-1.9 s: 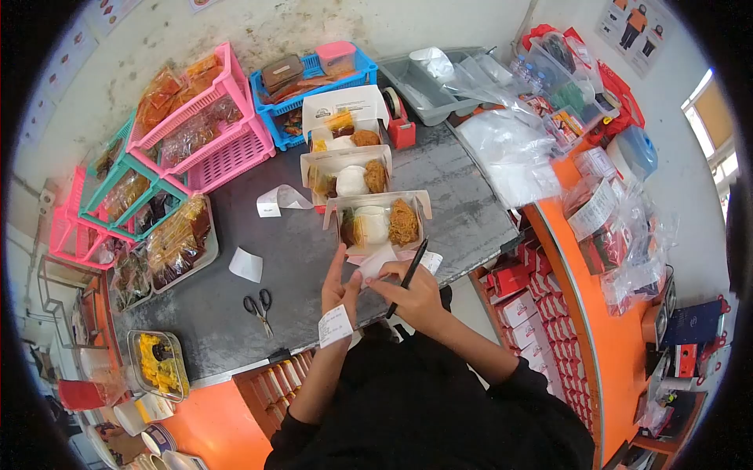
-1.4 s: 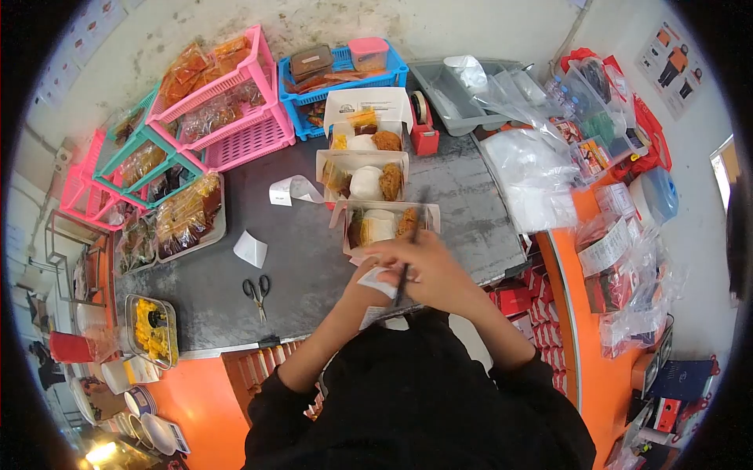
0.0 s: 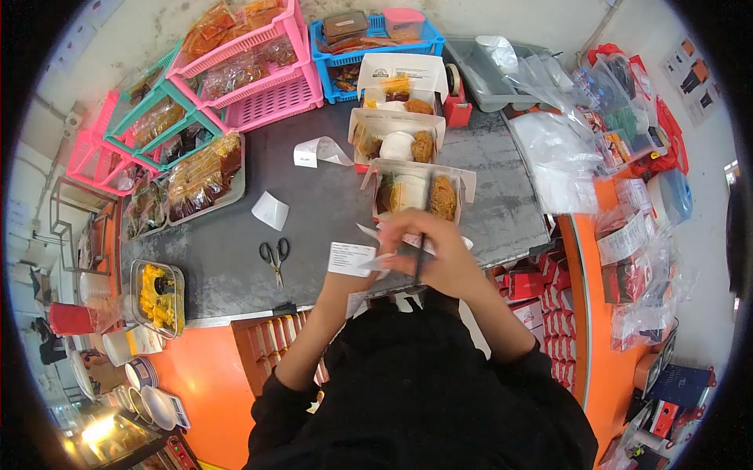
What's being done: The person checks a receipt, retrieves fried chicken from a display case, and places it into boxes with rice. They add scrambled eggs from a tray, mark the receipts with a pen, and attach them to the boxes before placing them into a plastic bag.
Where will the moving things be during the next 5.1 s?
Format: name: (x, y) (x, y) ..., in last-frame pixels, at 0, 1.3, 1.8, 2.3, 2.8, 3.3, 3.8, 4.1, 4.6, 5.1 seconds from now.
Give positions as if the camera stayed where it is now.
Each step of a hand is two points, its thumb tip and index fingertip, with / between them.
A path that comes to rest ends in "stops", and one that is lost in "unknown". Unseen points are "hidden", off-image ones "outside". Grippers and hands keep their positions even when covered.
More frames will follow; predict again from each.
black pen: (420, 258) (458, 251) (474, 259) (413, 255) (423, 250) (432, 258) (434, 259) (431, 259) (425, 254) (434, 258)
long printed receipt: (464, 244) (424, 260) (407, 257) (397, 250) (399, 251) stops
white order sticker: (351, 258) (357, 285) (350, 283) (345, 281) stops
white order sticker: (356, 303) (376, 287) (374, 291) (368, 290) stops
white sticker backing strip: (374, 244) (317, 190) stops
left hand: (378, 259)/(383, 240) (399, 254)/(388, 234) (399, 269)/(393, 236) (400, 280)/(386, 233) unknown
right hand: (386, 264)/(389, 238) (435, 263)/(454, 257) (470, 262)/(470, 255) (401, 244)/(402, 244) (405, 242)/(410, 253) (411, 251)/(417, 260) (415, 255)/(422, 262) (418, 246)/(422, 258) (406, 247)/(413, 255) (414, 251)/(422, 258)

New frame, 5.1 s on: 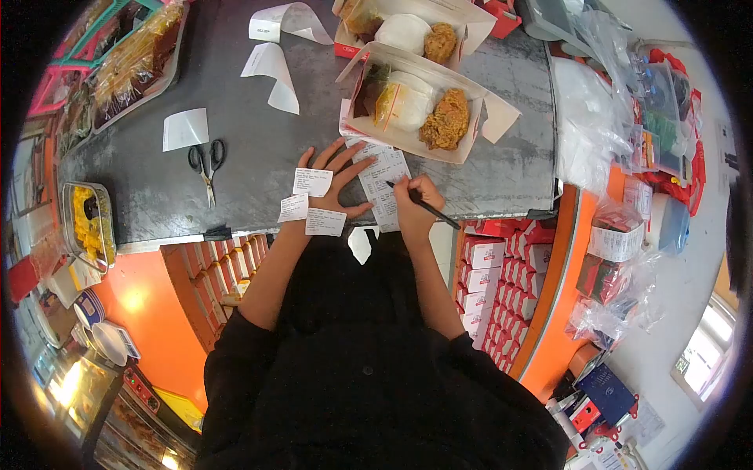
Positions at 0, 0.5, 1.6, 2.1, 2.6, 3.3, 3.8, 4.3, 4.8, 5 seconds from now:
black pen: (424, 204) (425, 212) (436, 213) (490, 161) stops
white order sticker: (312, 182) (313, 183) hidden (314, 192) (405, 248) (483, 254) (434, 258) (454, 281) (433, 269) (415, 268)
white order sticker: (293, 208) (293, 207) hidden (291, 219) (364, 301) (408, 310) (381, 332) (391, 343) (382, 341) (366, 312)
white order sticker: (325, 222) (325, 222) hidden (323, 232) (411, 312) (445, 342) hidden hidden hidden (409, 334)
right hand: (395, 179)/(403, 192) (397, 192)/(405, 203) (409, 200)/(417, 211) (504, 166)/(504, 168) (490, 266)/(477, 252) (498, 269)/(483, 261) (526, 279)/(519, 252) (503, 285)/(511, 273) (526, 285)/(516, 271) (460, 279)/(472, 268)

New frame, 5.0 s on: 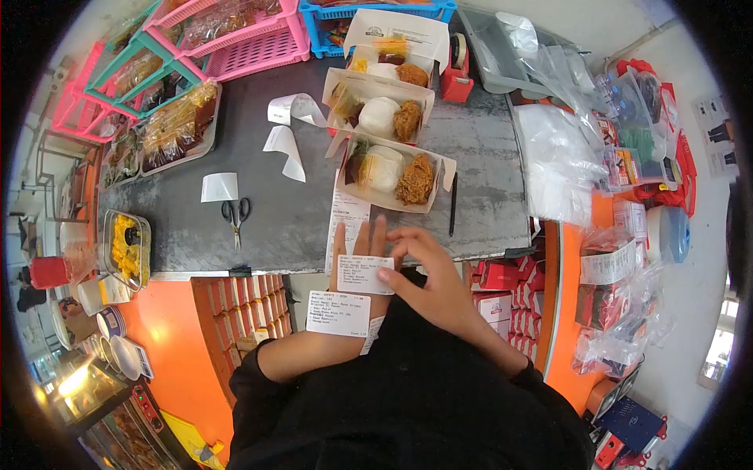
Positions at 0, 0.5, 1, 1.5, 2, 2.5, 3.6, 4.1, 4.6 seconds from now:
white order sticker: (366, 275) (372, 277) (377, 271) (390, 264) (398, 265) (405, 258) (353, 217) (348, 212) (349, 212)
white order sticker: (338, 314) (348, 313) (345, 312) (360, 311) (373, 314) (378, 310) (326, 270) stops
white order sticker: (372, 335) (377, 335) (378, 333) (394, 330) hidden hidden (378, 291) (379, 288) (386, 288)
left hand: (389, 266)/(391, 236) (390, 274)/(389, 250) (397, 259)/(398, 224) (409, 254)/(416, 212) (400, 262)/(401, 218) (395, 324)/(410, 294) (412, 207)/(438, 180) (407, 197)/(429, 171) (397, 198)/(423, 169)
right hand: (387, 273)/(400, 268) (385, 272)/(391, 272) (400, 264)/(404, 264) (440, 264)/(429, 241) (414, 316)/(417, 295) (409, 318)/(410, 297) (406, 299)/(406, 288) (406, 301)/(411, 296) (414, 303)/(419, 299)

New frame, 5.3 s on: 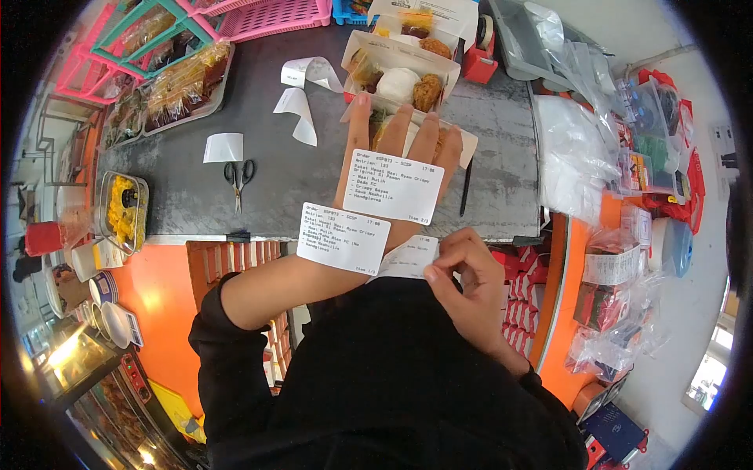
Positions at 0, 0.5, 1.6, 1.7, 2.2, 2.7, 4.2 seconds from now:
white order sticker: (393, 187) (395, 207) (550, 124) (513, 99) (475, 99) (478, 128) hidden
white order sticker: (342, 239) (354, 252) (297, 161) (303, 148) (320, 166) (310, 169) (328, 159)
white order sticker: (408, 258) hidden (331, 172) (332, 153) (347, 167) (335, 179) (348, 185)
left hand: (412, 153)/(455, 128) (412, 208)/(424, 166) (364, 124)/(360, 89) (358, 118)/(352, 86) (356, 129)/(360, 100) (354, 145)/(369, 119) (391, 182)/(412, 154)
right hand: (426, 273)/(433, 266) (415, 217)/(425, 202) (482, 147)/(547, 136) (467, 146)/(514, 127) (470, 147)/(490, 117) (463, 156)/(492, 135) (438, 173)/(440, 144)

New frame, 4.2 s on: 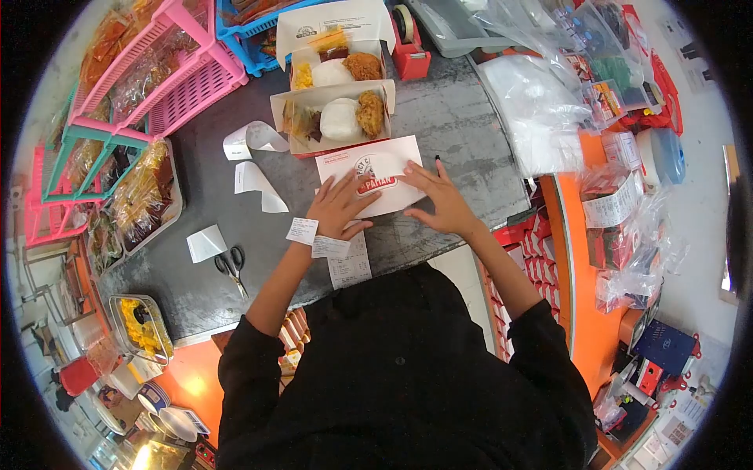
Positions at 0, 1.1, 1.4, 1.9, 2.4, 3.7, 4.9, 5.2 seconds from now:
chicken and rice box: (372, 176) (371, 174) (371, 173) (372, 174) (370, 173) (380, 207) stops
chicken and rice box: (335, 117) (335, 117) (335, 117) (335, 117) (335, 117) (356, 125) (371, 167) (370, 161)
white order sticker: hidden (393, 224) (389, 206) hidden hidden hidden hidden hidden
white order sticker: (302, 230) (323, 233) (315, 232) (318, 232) (314, 230) (254, 226) (285, 248) (273, 232)
white order sticker: (331, 247) (354, 242) (348, 244) (349, 243) (347, 243) (285, 217) (307, 255) (304, 241)
left hand: (369, 225)/(378, 192) (379, 207)/(378, 196) (375, 211)/(373, 197) (369, 211)/(375, 199) (369, 212)/(381, 198) (293, 160)/(291, 163) (339, 205)/(314, 167) (342, 204)/(319, 161)
right hand: (411, 201)/(401, 173) (401, 227)/(411, 217) (387, 212)/(399, 206) (391, 201)/(428, 172) (392, 211)/(392, 204) (425, 138)/(430, 146) (425, 197)/(427, 157) (415, 202)/(407, 163)

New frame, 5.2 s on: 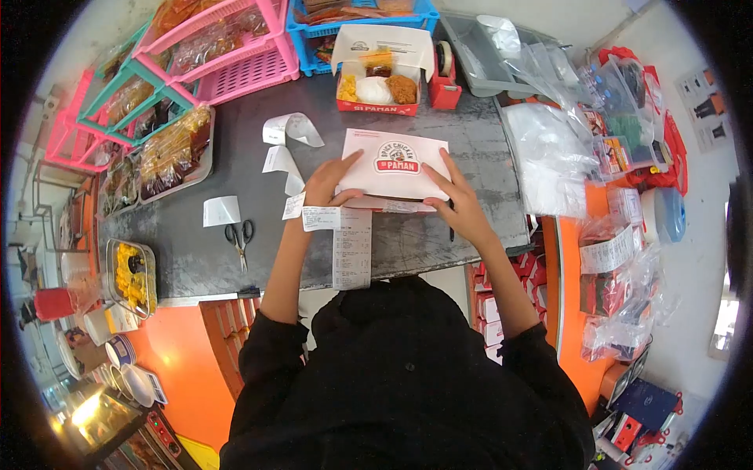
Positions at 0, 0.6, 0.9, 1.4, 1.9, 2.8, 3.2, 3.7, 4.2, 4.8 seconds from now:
chicken and rice box: (393, 166) (397, 167) (396, 166) (401, 169) (395, 170) (393, 171) (393, 172) (395, 183) hidden hidden
chicken, rice and scrambled egg box: (379, 76) (379, 76) (379, 76) (379, 76) (379, 76) (379, 76) (379, 76) (384, 78) (404, 153) (407, 173)
white order sticker: (294, 206) (320, 207) (336, 222) (333, 223) (436, 178) (417, 201) (406, 191) (406, 191) hidden hidden
white order sticker: (321, 217) (348, 228) (365, 239) (361, 236) (356, 232) (355, 222) (346, 226) (339, 114) (313, 217) (340, 228)
left hand: (362, 193)/(352, 151) (382, 201)/(396, 173) (385, 206)/(401, 185) (393, 207)/(403, 179) (388, 203)/(398, 188) (385, 203)/(387, 190) (380, 181)/(381, 153) (348, 102)/(340, 105) (343, 174)/(336, 174) (351, 164)/(342, 128)
right hand: (426, 204)/(425, 169) (424, 203)/(413, 183) (408, 199)/(405, 187) (330, 213)/(340, 207) (417, 189)/(429, 181) (418, 200)/(465, 171) (464, 170)/(463, 163) (420, 100)/(426, 109) (466, 190)/(463, 205) (481, 176)/(474, 155)

